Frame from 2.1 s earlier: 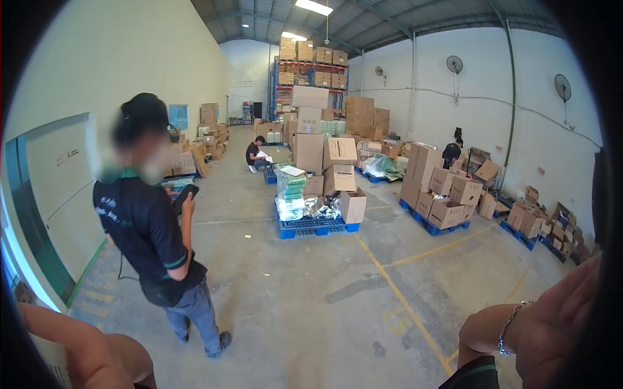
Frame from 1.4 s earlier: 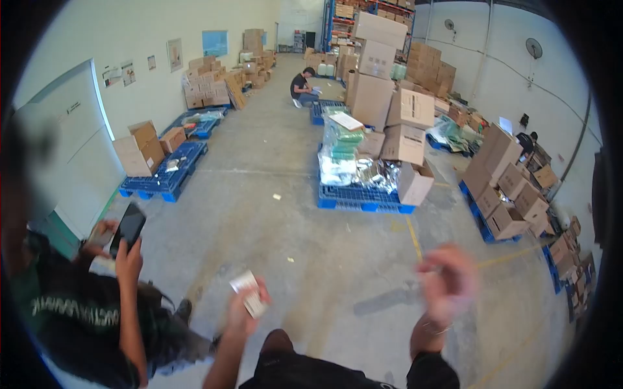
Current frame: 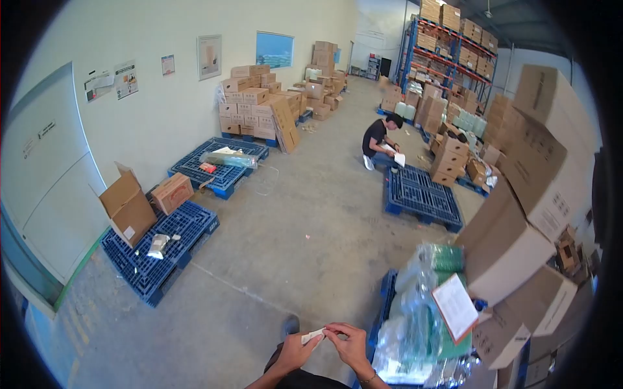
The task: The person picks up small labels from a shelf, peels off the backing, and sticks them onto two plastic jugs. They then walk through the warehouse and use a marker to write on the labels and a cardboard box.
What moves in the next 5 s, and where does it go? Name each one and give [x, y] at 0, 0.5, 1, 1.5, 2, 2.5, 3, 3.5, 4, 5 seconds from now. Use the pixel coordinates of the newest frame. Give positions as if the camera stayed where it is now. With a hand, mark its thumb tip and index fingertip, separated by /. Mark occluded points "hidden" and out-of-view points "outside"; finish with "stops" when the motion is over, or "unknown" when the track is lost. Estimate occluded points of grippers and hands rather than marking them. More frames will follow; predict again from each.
white printed label: [313, 336] [323, 178] [330, 122] [329, 98] [342, 91] [350, 87] [364, 87] [374, 86] [384, 101] [400, 103]
yellow label backing paper: hidden hidden hidden hidden hidden hidden hidden [371, 88] [373, 89] [384, 98]
left hand: [318, 337]/[318, 336] [328, 174]/[328, 175] [331, 120]/[332, 119] [330, 97]/[331, 97] [339, 90]/[340, 90] [351, 86]/[352, 86] [363, 86]/[364, 87] [370, 86]/[369, 86] [372, 87]/[372, 88] [384, 97]/[383, 97]
right hand: [325, 332]/[327, 327] [332, 176]/[333, 176] [335, 121]/[335, 121] [333, 98]/[333, 98] [342, 90]/[342, 90] [353, 87]/[353, 86] [364, 86]/[365, 86] [376, 86]/[376, 86] [385, 101]/[385, 102] [401, 103]/[401, 103]

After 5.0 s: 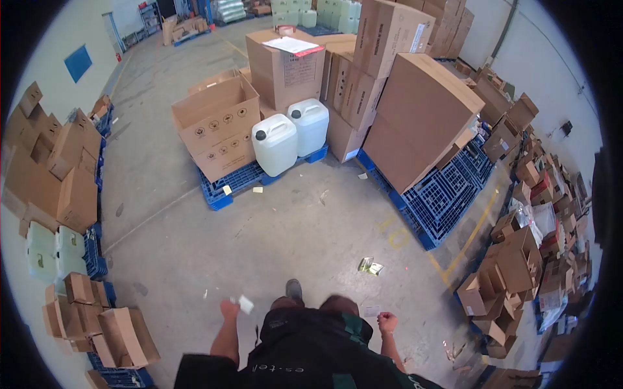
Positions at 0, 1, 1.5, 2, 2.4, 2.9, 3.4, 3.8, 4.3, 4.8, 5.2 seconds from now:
white printed label: [371, 311] [295, 141] [285, 155] stops
white printed label: hidden hidden hidden hidden hidden [290, 159] [292, 158] [294, 158] [297, 159] [300, 159] [303, 153]
yellow label backing paper: [245, 304] hidden hidden hidden [314, 187] stops
yellow label backing paper: hidden hidden [286, 181] [286, 170] [284, 168] [287, 167] [291, 167] [294, 168] [295, 169] [300, 170] [291, 164]
left hand: [240, 303]/[235, 303] [286, 155]/[285, 154] [291, 163]/[290, 160] [292, 157]/[289, 153] [290, 156]/[287, 153] [288, 146]/[295, 150] [293, 148]/[295, 151] [292, 153]/[295, 149] [293, 154]/[296, 150] [299, 154]/[299, 149] [292, 151]/[293, 149]
right hand: [381, 314]/[380, 315] [302, 140]/[303, 139] [291, 152]/[291, 151] [290, 151]/[290, 150] [294, 148]/[294, 147] [299, 148]/[299, 146] [295, 152]/[295, 149] [298, 151]/[299, 148] [299, 151]/[302, 148] [300, 151]/[302, 149] [308, 148]/[309, 145]

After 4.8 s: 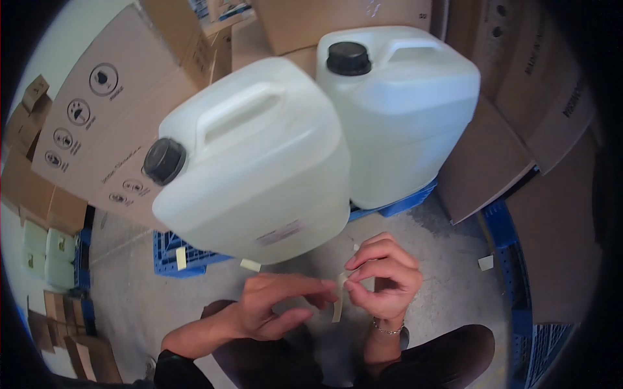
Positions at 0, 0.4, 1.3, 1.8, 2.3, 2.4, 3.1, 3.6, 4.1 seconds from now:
white printed label: [340, 295] [365, 246] [424, 147] [424, 148] [428, 149] [428, 149] hidden hidden hidden
yellow label backing paper: [338, 300] [316, 260] [425, 194] [380, 252] [401, 244] [420, 231] [394, 226] stops
left hand: [325, 311]/[333, 288] [298, 269]/[298, 264] [442, 188]/[439, 185] [395, 244]/[391, 241] [375, 248]/[371, 233] [380, 256]/[375, 238] unknown
right hand: [344, 278]/[354, 273] [392, 246]/[404, 236] [448, 155]/[446, 154] [468, 154]/[466, 144] [421, 242]/[423, 229] [443, 231]/[449, 218] unknown

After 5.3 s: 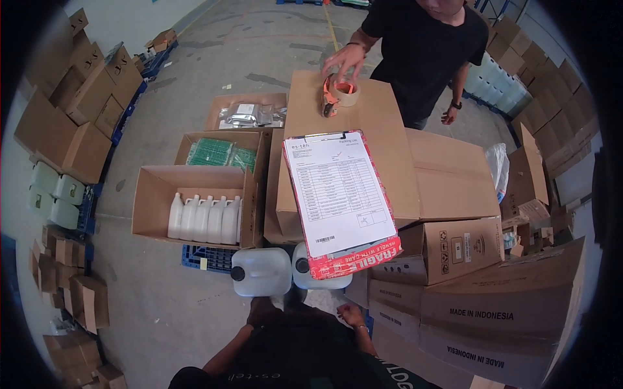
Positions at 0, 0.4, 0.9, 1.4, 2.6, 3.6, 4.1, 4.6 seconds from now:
white marker pen: hidden hidden hidden [285, 344] [241, 375] [254, 323] [274, 312] [275, 305]
black marker cap: hidden hidden hidden hidden [235, 361] [250, 313] [238, 304] [241, 296]
left hand: [272, 309]/[271, 307] [248, 337]/[250, 334] [235, 305]/[240, 292] [224, 311]/[224, 297] [220, 342]/[228, 335] [249, 313]/[249, 310] [241, 306]/[237, 300] [247, 296]/[241, 293]
right hand: [338, 308]/[339, 310] [334, 309]/[336, 311] [297, 308]/[300, 301] [275, 331]/[275, 330] [236, 367]/[236, 364] [250, 316]/[252, 317] [278, 306]/[278, 307] [277, 299]/[276, 300]

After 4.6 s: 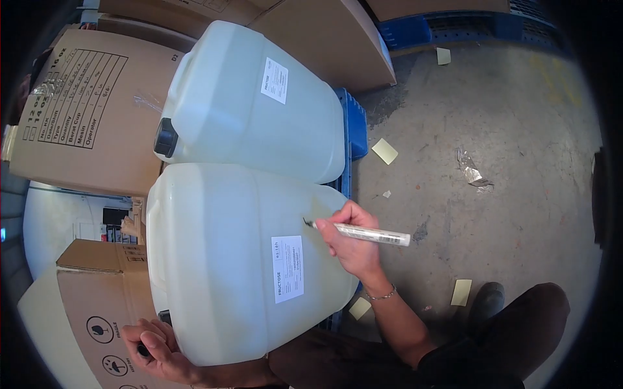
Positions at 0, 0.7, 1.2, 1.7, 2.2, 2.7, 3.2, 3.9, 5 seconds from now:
white marker pen: [360, 232] [371, 235] [370, 239] [374, 234] [376, 234] [381, 228] [381, 228] [383, 227] [390, 227]
left hand: [138, 328]/[155, 344] [137, 333]/[154, 347] [130, 333]/[153, 348] [129, 336]/[155, 348] stops
right hand: [320, 223]/[334, 228] [332, 221]/[344, 226] [335, 225]/[347, 233] [339, 222]/[351, 231] [346, 220]/[356, 229] [351, 215]/[359, 224] [351, 217]/[360, 225] [356, 214]/[364, 224] [365, 212]/[371, 223]

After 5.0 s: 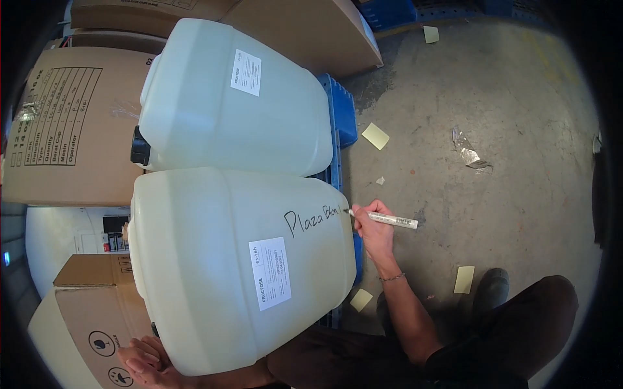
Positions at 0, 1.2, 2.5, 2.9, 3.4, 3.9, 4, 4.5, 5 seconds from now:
white marker pen: [384, 218] [390, 242] hidden hidden hidden hidden hidden hidden hidden
left hand: [121, 356]/[150, 366] [143, 341]/[144, 348] unknown
right hand: [355, 204]/[362, 216] [329, 204]/[353, 221] unknown

